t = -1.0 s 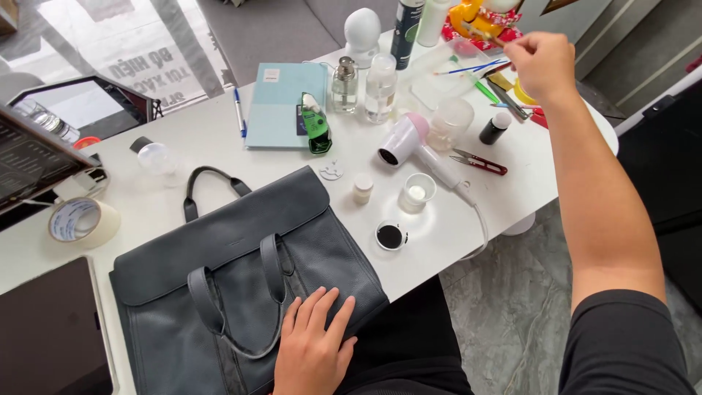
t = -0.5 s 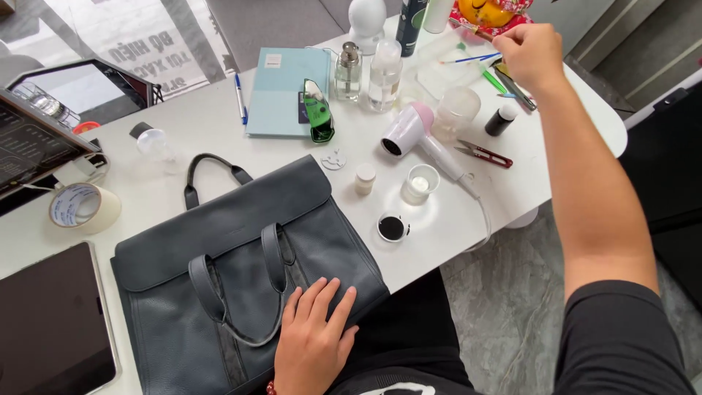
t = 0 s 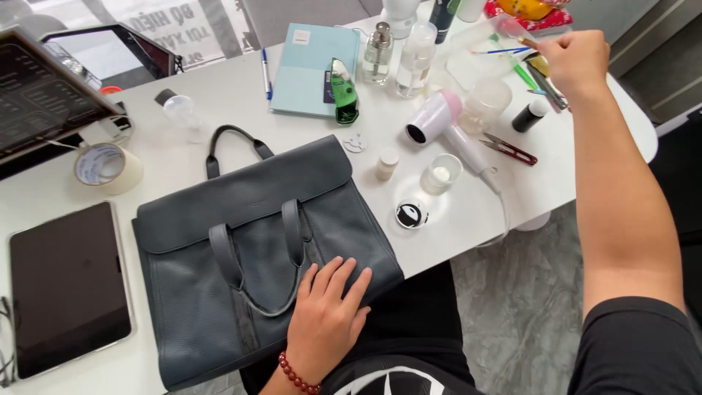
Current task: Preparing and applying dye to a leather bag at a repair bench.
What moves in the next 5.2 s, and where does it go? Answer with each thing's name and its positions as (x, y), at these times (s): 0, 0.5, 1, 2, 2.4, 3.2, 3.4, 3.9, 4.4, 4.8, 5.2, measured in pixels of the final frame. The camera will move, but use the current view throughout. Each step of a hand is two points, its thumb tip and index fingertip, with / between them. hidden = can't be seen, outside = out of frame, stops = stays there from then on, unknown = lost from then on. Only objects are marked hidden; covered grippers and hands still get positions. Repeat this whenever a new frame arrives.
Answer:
wooden-handled dye applicator with metal tip: (533, 45) (527, 83) (544, 158) (524, 218) (468, 198) (427, 186) (424, 195) (433, 186) (432, 183) (433, 185) (429, 193)
left hand: (364, 314)/(366, 274) (366, 309)/(365, 269) (372, 308)/(366, 265) (400, 231)/(404, 186) (400, 224)/(406, 191) (408, 230)/(410, 192) stops
right hand: (541, 39)/(538, 50) (542, 95)/(545, 94) (551, 178)/(561, 168) (547, 226)/(544, 222) (482, 192)/(478, 192) (420, 183)/(425, 183) (420, 187)/(425, 186) (426, 178)/(433, 180) (428, 177)/(432, 180) (429, 176)/(433, 180) (424, 183)/(428, 186)

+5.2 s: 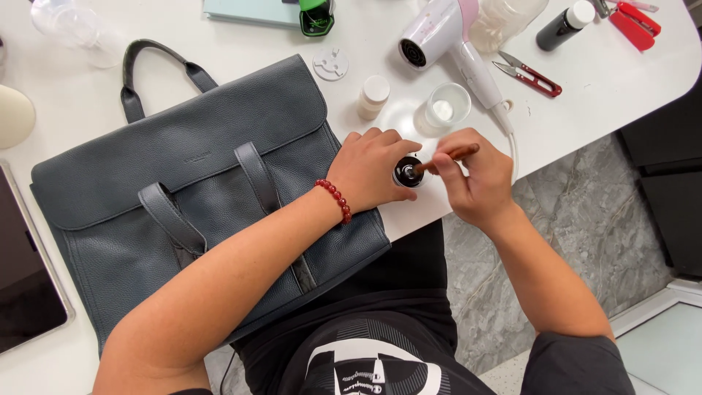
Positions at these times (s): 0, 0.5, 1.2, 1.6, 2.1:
wooden-handled dye applicator with metal tip: (443, 160) (445, 165) (471, 160) (466, 158) (481, 159)
left hand: (411, 200)/(417, 151) (411, 199)/(419, 152) (405, 199)/(417, 150) (403, 191)/(420, 141) (213, 181)/(200, 151)
right hand: (439, 147)/(443, 150) (433, 154)/(443, 153) (472, 151)/(474, 150) (471, 147)/(470, 148) (494, 146)/(492, 148)

